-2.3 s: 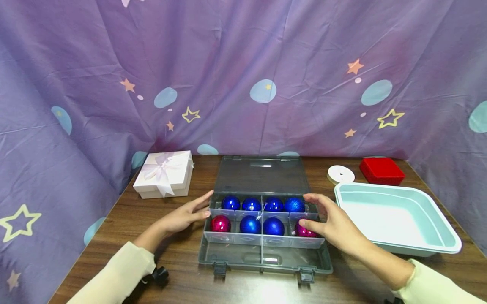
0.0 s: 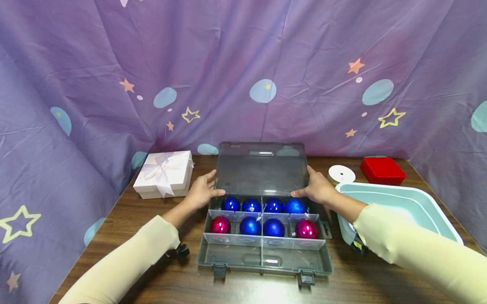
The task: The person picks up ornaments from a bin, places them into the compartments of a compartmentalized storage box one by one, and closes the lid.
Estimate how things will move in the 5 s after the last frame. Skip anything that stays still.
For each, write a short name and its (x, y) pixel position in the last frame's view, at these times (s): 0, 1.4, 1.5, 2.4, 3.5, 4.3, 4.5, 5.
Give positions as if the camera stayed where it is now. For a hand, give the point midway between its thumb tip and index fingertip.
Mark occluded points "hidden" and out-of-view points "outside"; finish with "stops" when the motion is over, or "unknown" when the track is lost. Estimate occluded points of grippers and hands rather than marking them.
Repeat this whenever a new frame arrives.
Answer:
translucent gray compartment storage box with hinged lid: (264, 218) (262, 202) (262, 202) (262, 210) (257, 200) stops
left hand: (228, 179) (212, 146) (211, 147) (213, 187) (217, 202) stops
right hand: (302, 180) (324, 146) (327, 146) (328, 191) (312, 209) (311, 208) (311, 207) (305, 212)

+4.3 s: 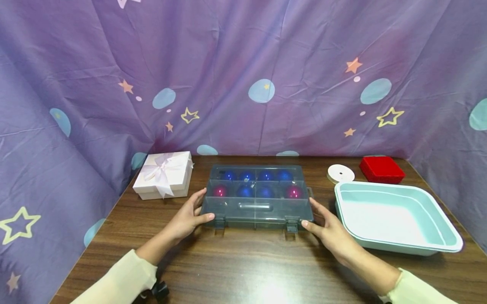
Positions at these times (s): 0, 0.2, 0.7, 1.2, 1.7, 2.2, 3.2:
left hand: (218, 200) (218, 200) (218, 199) (225, 202) (230, 210) (233, 218) (233, 212)
right hand: (311, 208) (310, 206) (304, 211) (298, 217) (295, 222) (293, 221) (294, 214)

